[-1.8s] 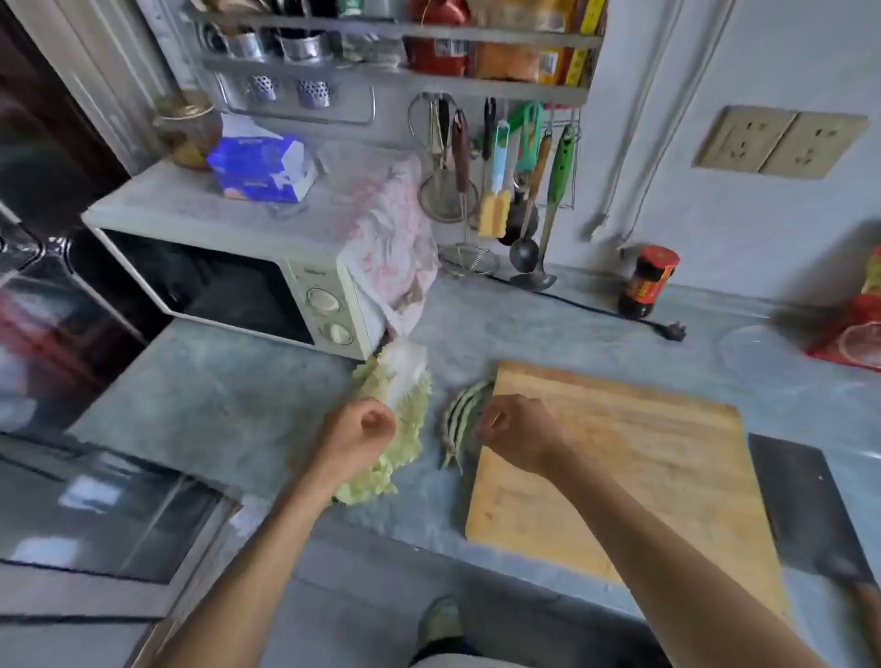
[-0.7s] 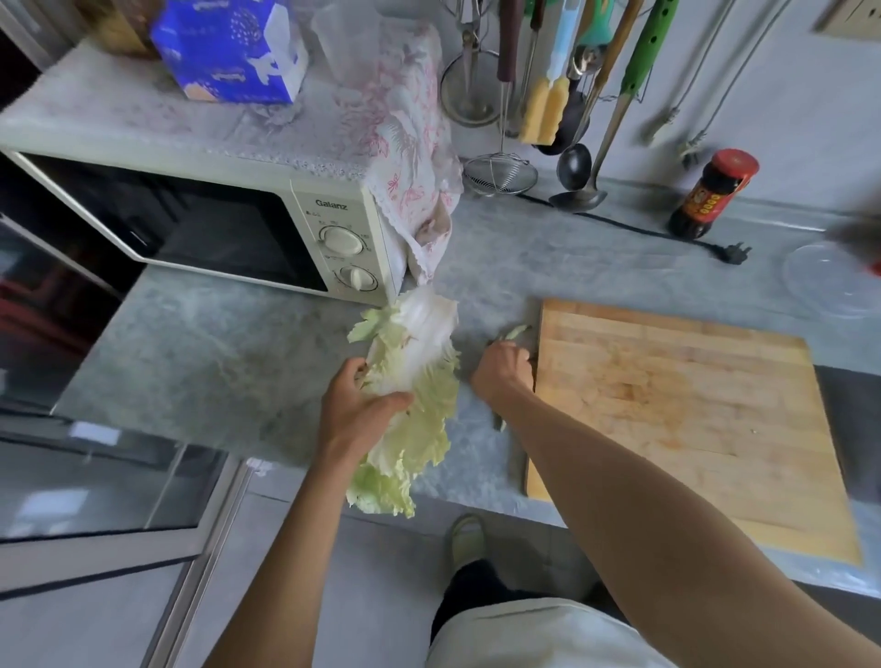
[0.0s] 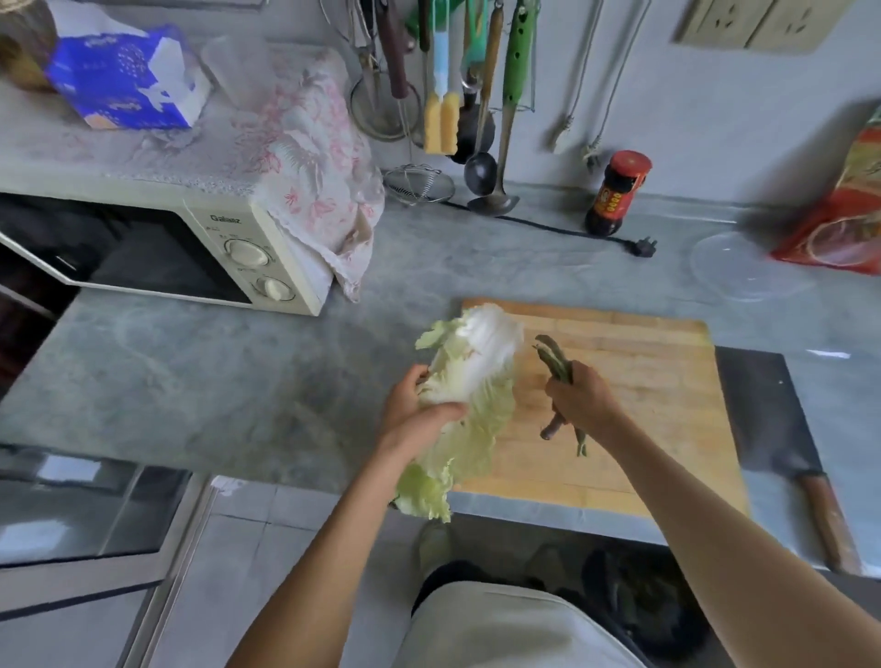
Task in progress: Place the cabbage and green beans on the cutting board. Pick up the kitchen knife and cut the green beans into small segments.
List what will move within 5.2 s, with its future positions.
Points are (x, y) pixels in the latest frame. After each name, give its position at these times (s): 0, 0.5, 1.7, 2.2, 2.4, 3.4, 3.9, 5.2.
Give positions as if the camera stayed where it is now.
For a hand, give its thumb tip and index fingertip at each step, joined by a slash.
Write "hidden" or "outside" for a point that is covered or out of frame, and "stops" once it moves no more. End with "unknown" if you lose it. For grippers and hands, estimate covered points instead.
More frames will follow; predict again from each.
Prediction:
napa cabbage leaves: (461, 410) (545, 405) (506, 390) stops
bunch of green beans: (563, 391) (700, 412) (645, 407) (693, 403) (700, 410) (674, 405) (670, 389) (663, 394)
cleaver with wooden handle: (779, 434) (779, 434) (779, 434) (779, 434) (768, 433) (737, 354) (746, 349) (745, 355)
left hand: (468, 409)/(439, 376) (568, 393)/(522, 355) (613, 404)/(667, 394) (699, 427)/(703, 396) (696, 421)/(709, 402) (673, 389)/(659, 367) (673, 395)/(670, 378) (679, 398)/(664, 381)
right hand: (550, 387)/(550, 389) (688, 412)/(689, 411) (724, 434)/(727, 429) (809, 495)/(824, 472) (807, 493)/(832, 489) (781, 408)/(777, 406) (773, 420)/(771, 369) (693, 397)/(691, 378)

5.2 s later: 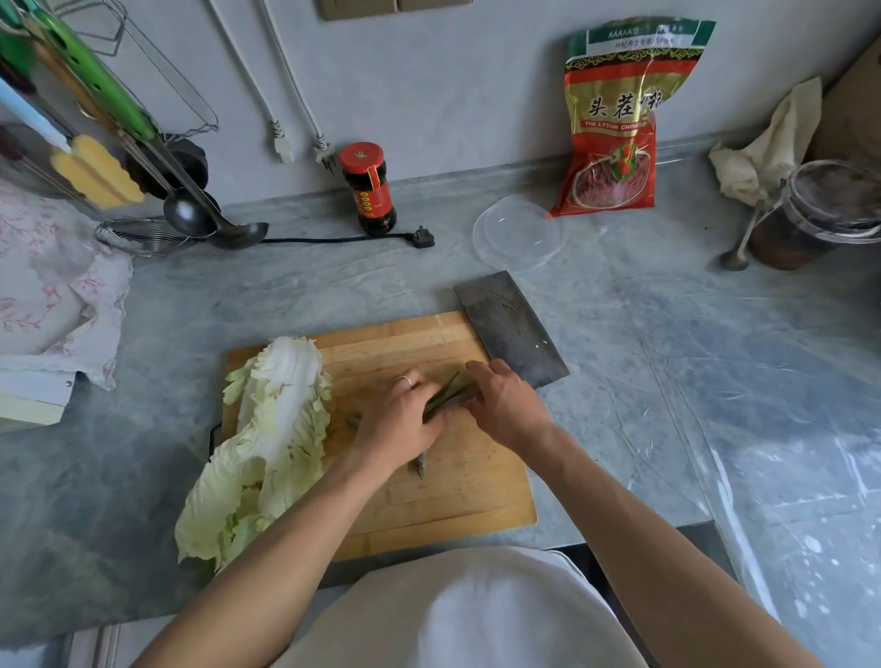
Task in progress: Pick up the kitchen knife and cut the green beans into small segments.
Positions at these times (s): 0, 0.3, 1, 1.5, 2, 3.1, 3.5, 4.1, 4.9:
bunch of green beans: (432, 406) (441, 410) (419, 413) (421, 419) (410, 434) (404, 434) stops
cleaver with wooden handle: (512, 337) (512, 337) (516, 345) (483, 364) (462, 377) (449, 379) (445, 376) (449, 373) (435, 383)
right hand: (470, 397)/(470, 375) (474, 395)/(474, 388) (524, 420)/(537, 399) (514, 396)/(528, 436) (496, 401)/(519, 442) (492, 415)/(525, 459) (484, 412)/(513, 454) (486, 403)/(510, 445) (477, 422)/(509, 459)

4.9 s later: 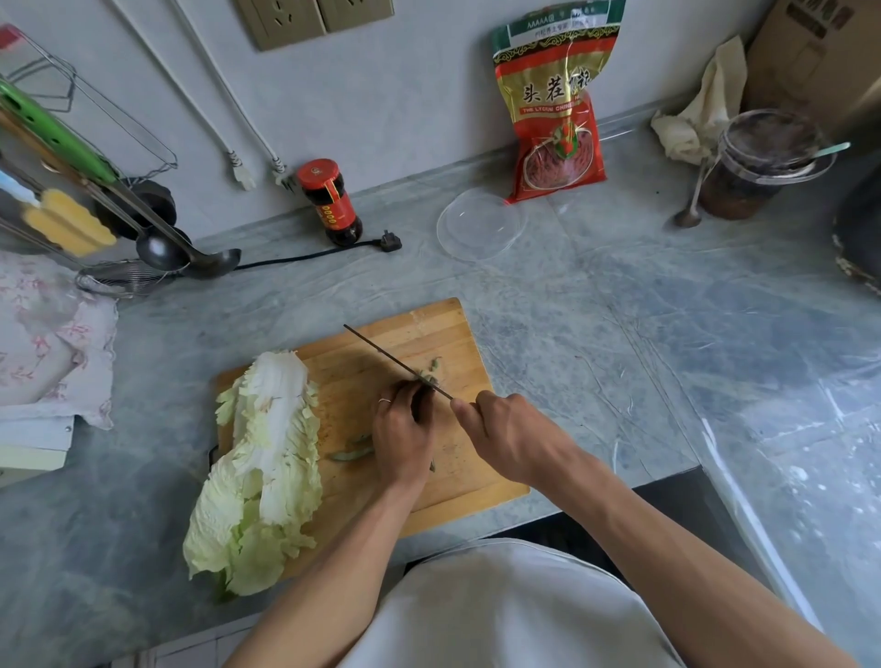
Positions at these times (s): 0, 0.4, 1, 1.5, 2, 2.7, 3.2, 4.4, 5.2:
cleaver with wooden handle: (410, 370) (410, 371) (411, 361) (402, 373) (404, 378) (396, 382) (414, 367) (401, 385) (403, 393)
left hand: (428, 394)/(424, 389) (427, 394)/(428, 387) (430, 397)/(428, 394) (422, 405)/(426, 398) (423, 402)/(424, 392) (426, 408)/(425, 398) (423, 411)/(419, 400) (423, 410)/(424, 411) (417, 418)/(419, 403)
right hand: (452, 399)/(489, 431) (447, 399)/(483, 428) (447, 387)/(480, 422) (445, 403)/(486, 436) (446, 403)/(488, 438) (430, 410)/(465, 432) (456, 390)/(493, 424) (448, 412)/(492, 447) (449, 420)/(487, 450)

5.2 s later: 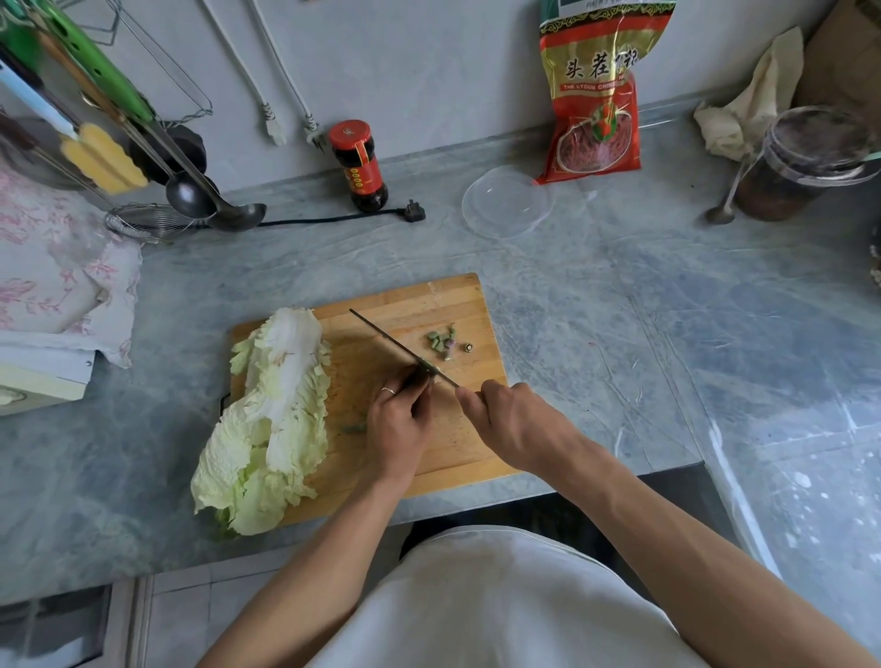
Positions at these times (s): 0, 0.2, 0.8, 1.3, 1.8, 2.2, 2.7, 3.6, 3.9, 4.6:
right hand: (458, 387)/(493, 421) (456, 395)/(487, 423) (449, 378)/(483, 413) (451, 400)/(492, 434) (458, 401)/(496, 437) (458, 399)/(494, 434) (449, 399)/(481, 427) (455, 392)/(493, 429) (441, 393)/(476, 426) (454, 392)/(490, 428)

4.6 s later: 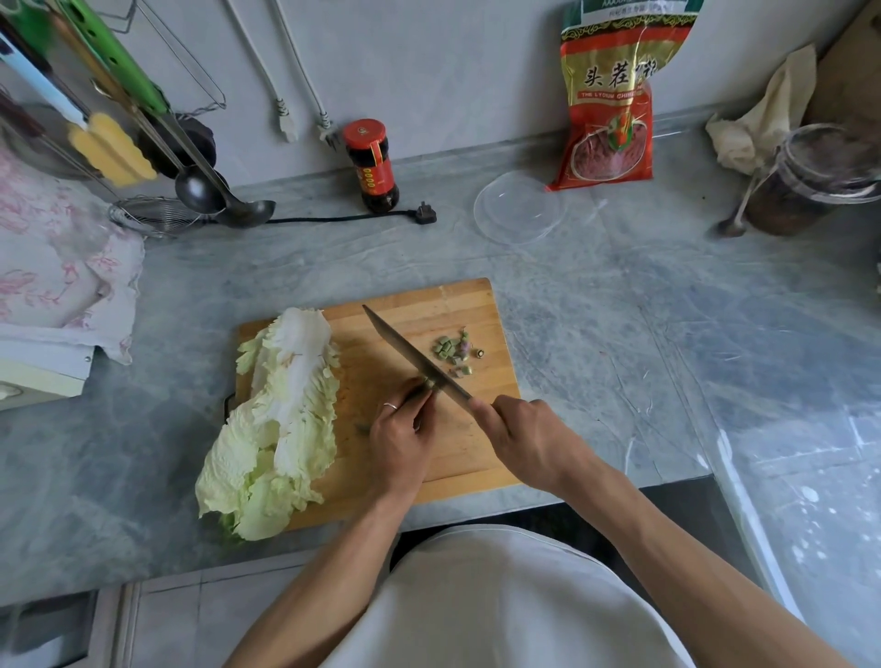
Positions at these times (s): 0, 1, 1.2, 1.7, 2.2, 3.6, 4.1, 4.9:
cleaver with wooden handle: (425, 365) (437, 361) (441, 363) (419, 367) (410, 370) (412, 373) (412, 361) (409, 378)
left hand: (432, 399)/(433, 383) (433, 400)/(427, 389) (435, 395)/(428, 389) (434, 397)/(433, 389) (430, 400)/(433, 392) (425, 405)/(425, 390) (424, 407)/(426, 392) (426, 404)/(428, 401)
right hand: (471, 400)/(506, 437) (469, 381)/(486, 424) (478, 386)/(500, 426) (460, 403)/(497, 441) (450, 405)/(482, 438) (454, 412)/(488, 446) (451, 386)/(469, 426) (454, 415)/(493, 449)

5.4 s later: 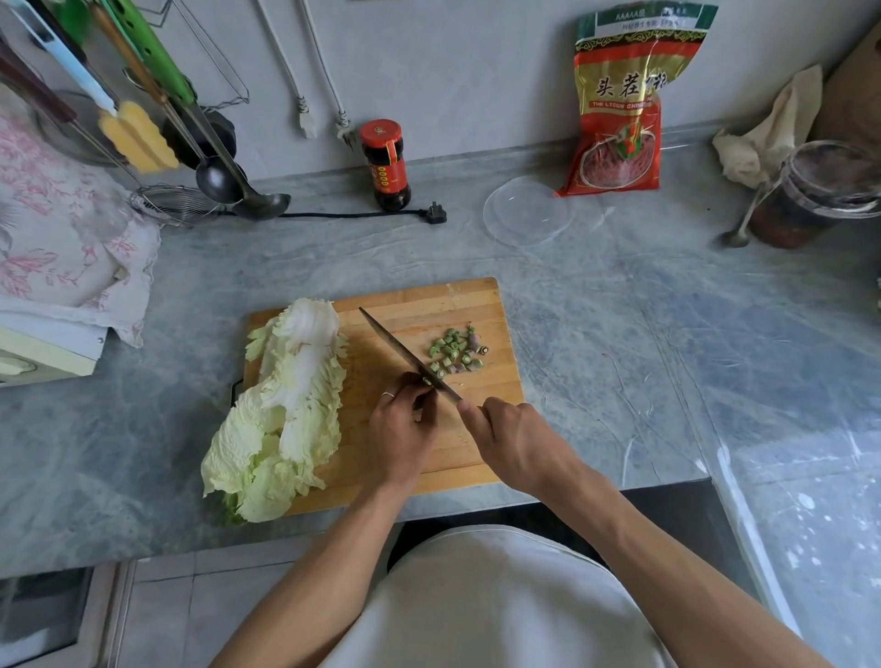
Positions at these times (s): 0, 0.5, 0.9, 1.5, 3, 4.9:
cleaver with wooden handle: (418, 364) (425, 356) (444, 363) (424, 370) (424, 375) (414, 380)
right hand: (460, 402)/(493, 439) (462, 372)/(473, 422) (482, 382)/(494, 427) (465, 401)/(499, 443) (466, 410)/(492, 451) (455, 415)/(479, 455)

